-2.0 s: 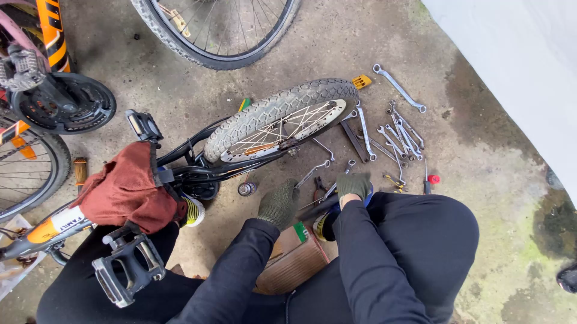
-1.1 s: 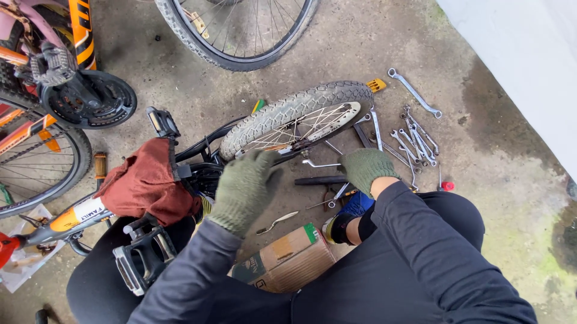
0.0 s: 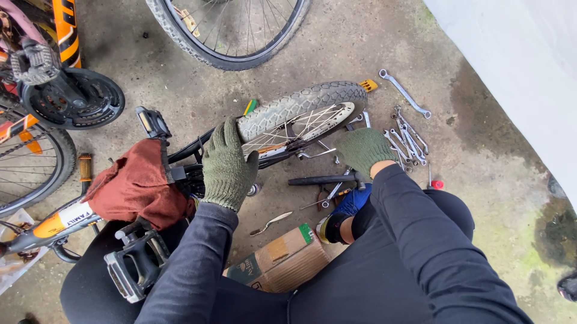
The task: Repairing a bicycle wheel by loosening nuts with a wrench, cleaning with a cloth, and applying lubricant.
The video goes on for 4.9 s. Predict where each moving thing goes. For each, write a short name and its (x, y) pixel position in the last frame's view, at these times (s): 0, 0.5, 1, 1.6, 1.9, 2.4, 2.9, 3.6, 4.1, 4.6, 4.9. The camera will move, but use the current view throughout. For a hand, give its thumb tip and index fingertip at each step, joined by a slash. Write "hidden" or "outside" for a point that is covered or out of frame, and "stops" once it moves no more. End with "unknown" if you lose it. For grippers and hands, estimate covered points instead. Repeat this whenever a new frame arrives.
silver offset ring wrench: (332, 150) (340, 153) (303, 158) (307, 155) (307, 153) (305, 150) (363, 145) (357, 155) (347, 148) stops
black-handled hammer: (325, 180) (325, 180) (325, 180) (325, 180) (325, 180) (325, 180) (350, 181) (352, 186) (379, 186) (367, 173) (372, 171)
left hand: (256, 155)/(232, 120) (334, 172)/(339, 154) (350, 138)/(341, 155) (358, 160)/(347, 157) (354, 138)/(346, 157) (357, 136)/(351, 147) (352, 146)/(345, 152) (346, 158)/(340, 158) (338, 151)/(331, 152) stops
right hand: (332, 155)/(341, 145) (349, 128)/(357, 130) (369, 114)/(371, 118) (375, 113)/(373, 107) (378, 108)/(375, 105) (375, 106)/(375, 101) (348, 180)/(345, 185) (332, 176)/(340, 187) (382, 167)/(382, 166) (356, 179)/(363, 169) (360, 183)/(364, 177)

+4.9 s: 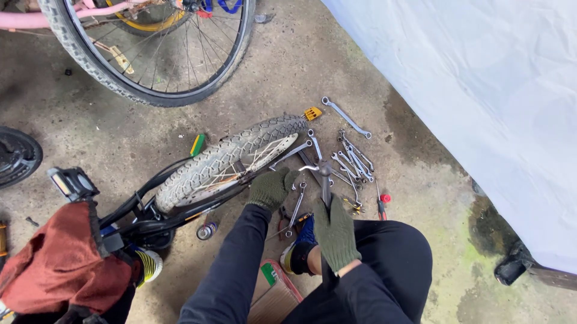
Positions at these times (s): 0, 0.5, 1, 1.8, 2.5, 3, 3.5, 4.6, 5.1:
silver offset ring wrench: (302, 168) (303, 165) (297, 171) (292, 172) (292, 174) (289, 170) (290, 170) (282, 205) (271, 239)
black-handled hammer: (326, 198) (328, 198) (330, 195) (316, 196) (318, 197) (328, 195) (325, 194) (325, 205) (310, 201)
left hand: (294, 175)/(285, 179) (293, 175)/(286, 178) (292, 175)/(283, 177) (287, 178)/(283, 173) (289, 179)/(283, 174) (287, 175)/(279, 173) (288, 174)/(280, 171) (291, 211)/(287, 212) (283, 245)/(282, 262)
right hand: (318, 209)/(321, 202) (323, 210)/(327, 201) (319, 199)/(321, 195) (306, 206)/(315, 200) (308, 204)/(315, 202) (315, 202)/(322, 197) (309, 197)/(319, 198) (329, 198)/(334, 198) (314, 180)/(316, 181)

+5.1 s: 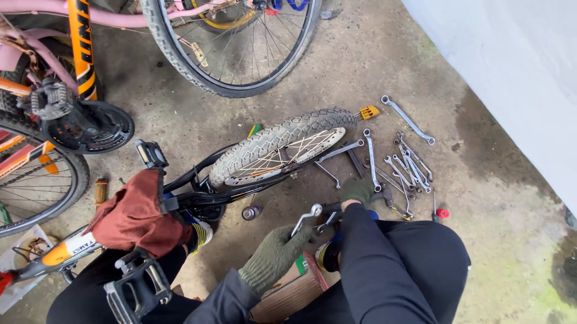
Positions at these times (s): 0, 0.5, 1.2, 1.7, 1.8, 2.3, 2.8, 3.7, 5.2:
silver offset ring wrench: (299, 223) (257, 260) (259, 258) (258, 258) (258, 258) (259, 262) (255, 265) (262, 270) (253, 224)
black-handled hammer: (347, 203) (325, 214) stops
small bicycle wheel with white rim: (284, 148) (284, 148) (294, 149) (288, 150) (285, 151) (266, 167) (285, 153) (292, 151) (268, 175)
left hand: (309, 230)/(308, 248) (265, 266)/(273, 275) (265, 264)/(274, 265) (264, 265)/(272, 266) (265, 266)/(273, 266) (267, 268)/(277, 268) (261, 270)/(271, 270) (268, 278)/(273, 265) (200, 239)/(214, 202)
right hand: (354, 183)/(357, 185) (286, 179)/(287, 165) (304, 185)/(299, 162) (311, 179)/(311, 159) (323, 166)/(325, 156) (268, 140)/(287, 115) (358, 110)/(342, 117) (359, 105)/(354, 109) (269, 242)/(262, 236)

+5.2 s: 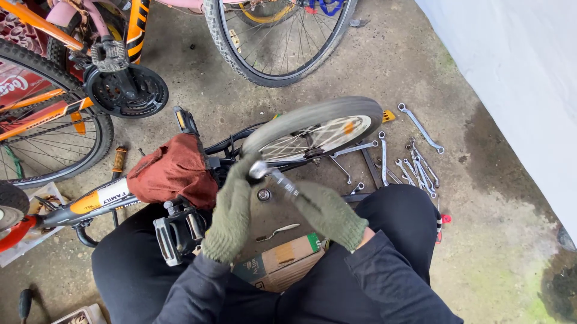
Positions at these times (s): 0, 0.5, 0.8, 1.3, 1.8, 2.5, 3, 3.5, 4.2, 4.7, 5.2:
silver offset ring wrench: (284, 184) (367, 122) (369, 122) (374, 117) (368, 118) (272, 154) (153, 140) (195, 213) (193, 219) (201, 227) (198, 143)
small bicycle wheel with white rim: (314, 131) (311, 129) (311, 129) (311, 129) (306, 128) (300, 120) (299, 125) (308, 150) (315, 137) stops
left hand: (249, 178)/(259, 152) (290, 112)/(278, 98) (294, 119)/(280, 106) (271, 141)/(263, 122) (308, 126)/(304, 103) (280, 171)/(288, 152) (138, 113)/(160, 116) (205, 181)/(207, 179) (216, 198)/(213, 200) (210, 217)/(212, 218) (223, 158)/(234, 162)
right hand: (298, 201)/(290, 196) (349, 153)/(346, 138) (354, 150)/(350, 142) (357, 148)/(353, 140) (350, 153)/(349, 139) (289, 194)/(275, 174) (264, 155)/(248, 143) (334, 147)/(324, 137) (413, 138)/(419, 136) (420, 148)/(426, 145) (415, 141)/(421, 140)

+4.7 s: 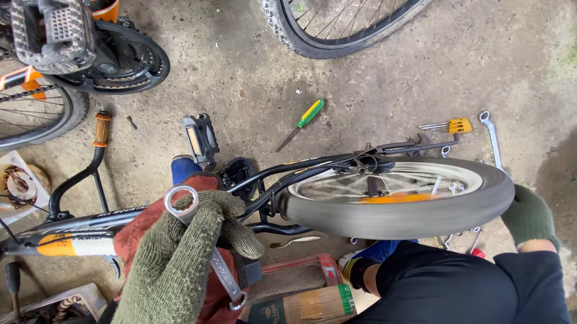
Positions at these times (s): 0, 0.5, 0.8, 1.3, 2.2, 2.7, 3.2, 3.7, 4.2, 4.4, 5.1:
silver offset ring wrench: (215, 257) (233, 268) outside hidden hidden hidden outside outside (313, 290) (314, 284) (333, 298)
red cloth: (144, 238) (144, 238) (144, 238) (144, 238) (144, 238) (144, 238) (144, 238) (195, 238) (182, 261) (184, 260) (137, 228)
small black and orange bicycle: (252, 212) (252, 212) (252, 212) (252, 212) (252, 212) (254, 239) outside outside stops
left hand: (227, 245)/(228, 242) (275, 323)/(286, 300) (276, 238)/(294, 224) (281, 201)/(290, 187) outside (205, 306)/(118, 289) outside/(140, 301) (219, 285)/(150, 265) (175, 305)/(157, 292) (157, 310)/(147, 302) (92, 269)/(95, 258)
right hand: (502, 196)/(508, 189) (502, 192)/(507, 187) (502, 190)/(508, 184) (489, 188)/(498, 174) outside/(329, 320) outside (284, 309)/(280, 305) (303, 270)/(307, 260) (321, 235)/(324, 227) (319, 234)/(323, 226) (295, 233)/(300, 227)

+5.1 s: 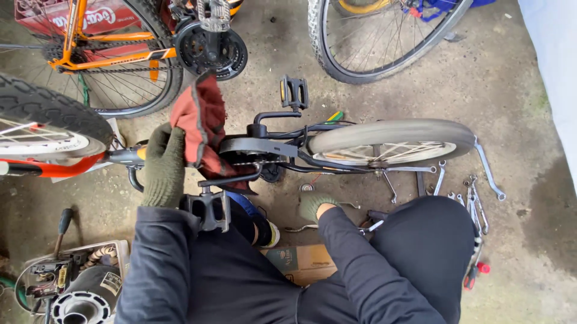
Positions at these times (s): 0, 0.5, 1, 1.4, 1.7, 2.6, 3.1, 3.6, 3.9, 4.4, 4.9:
silver offset ring wrench: (343, 203) (333, 204) (333, 204) (333, 204) (333, 204) (333, 204) (333, 204) hidden hidden hidden (322, 199)
red cloth: (203, 126) (260, 129) (369, 182) (403, 159) (405, 149) (336, 169) (407, 150) (396, 154) (424, 140) (397, 87) (379, 73)
small black and orange bicycle: (266, 148) (266, 148) (266, 148) (264, 139) (261, 137) (259, 135) (254, 132) (238, 136) stops
left hand: (179, 126)/(178, 127) (225, 170)/(224, 147) (263, 192)/(254, 157) (237, 161)/(233, 121) (238, 157)/(233, 113) (251, 156)/(245, 109) (267, 157)/(249, 107) (372, 147)/(395, 119) (399, 143)/(423, 104) (374, 79)/(377, 47) (351, 73)/(368, 24)
right hand: (306, 204)/(310, 203) (314, 206)/(317, 193) (376, 180)/(374, 171) (404, 163)/(414, 152) (389, 136)/(411, 139) (336, 171)/(337, 168) (424, 159)/(420, 156) (394, 185)/(379, 184) (344, 210)/(344, 206) (331, 215)/(332, 212) (337, 215)/(340, 216)

